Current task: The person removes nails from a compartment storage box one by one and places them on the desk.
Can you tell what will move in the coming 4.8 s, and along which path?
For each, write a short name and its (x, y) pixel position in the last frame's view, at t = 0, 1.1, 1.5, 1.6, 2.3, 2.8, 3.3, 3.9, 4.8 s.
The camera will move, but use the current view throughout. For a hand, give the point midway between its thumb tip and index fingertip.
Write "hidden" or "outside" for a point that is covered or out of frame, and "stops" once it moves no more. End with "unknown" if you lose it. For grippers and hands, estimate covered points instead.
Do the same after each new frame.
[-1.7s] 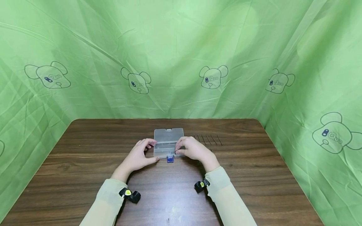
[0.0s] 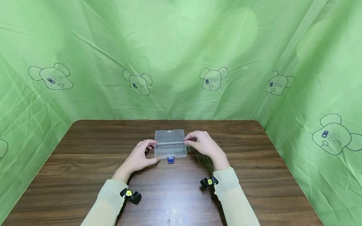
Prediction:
thin metal nail: (183, 141) (210, 138) (217, 145) (218, 147) (219, 154) stops
right hand: (184, 143) (211, 141) (219, 147) (220, 148) (219, 154) (218, 155) (219, 156) (217, 152) (211, 149)

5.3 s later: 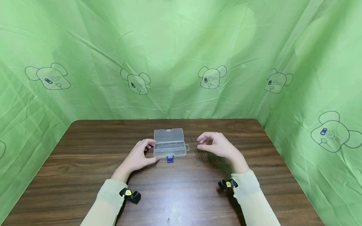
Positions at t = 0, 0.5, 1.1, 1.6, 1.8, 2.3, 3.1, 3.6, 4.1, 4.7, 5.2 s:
thin metal nail: hidden hidden hidden hidden hidden hidden hidden (172, 152) (172, 152) (172, 149) (174, 143)
right hand: (197, 146) (183, 142) (174, 149) (173, 153) (173, 153) (173, 153) (174, 153) (174, 154) (174, 154) (173, 150) (174, 145)

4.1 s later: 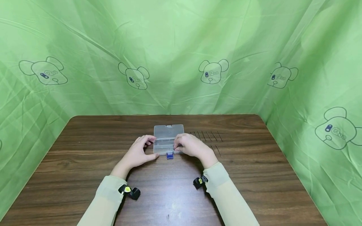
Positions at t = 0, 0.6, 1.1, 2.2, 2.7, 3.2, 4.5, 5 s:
thin metal nail: (172, 149) (172, 146) (174, 140) (192, 135) (213, 136) (222, 143) (223, 151) (224, 151)
right hand: (174, 150) (173, 147) (174, 142) (194, 136) (214, 137) (223, 143) (223, 150) (223, 150)

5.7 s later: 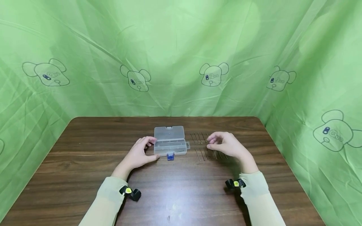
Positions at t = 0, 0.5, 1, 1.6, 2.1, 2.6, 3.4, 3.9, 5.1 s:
right hand: (208, 145) (181, 142) (175, 149) (174, 151) (174, 152) (173, 152) (173, 152) (174, 152) (174, 147)

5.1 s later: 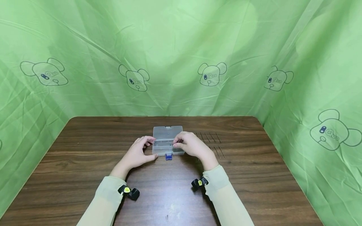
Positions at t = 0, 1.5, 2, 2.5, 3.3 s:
thin metal nail: (171, 144) (207, 138) (227, 139) (226, 145) hidden
right hand: (173, 146) (209, 141) (229, 141) (228, 147) unknown

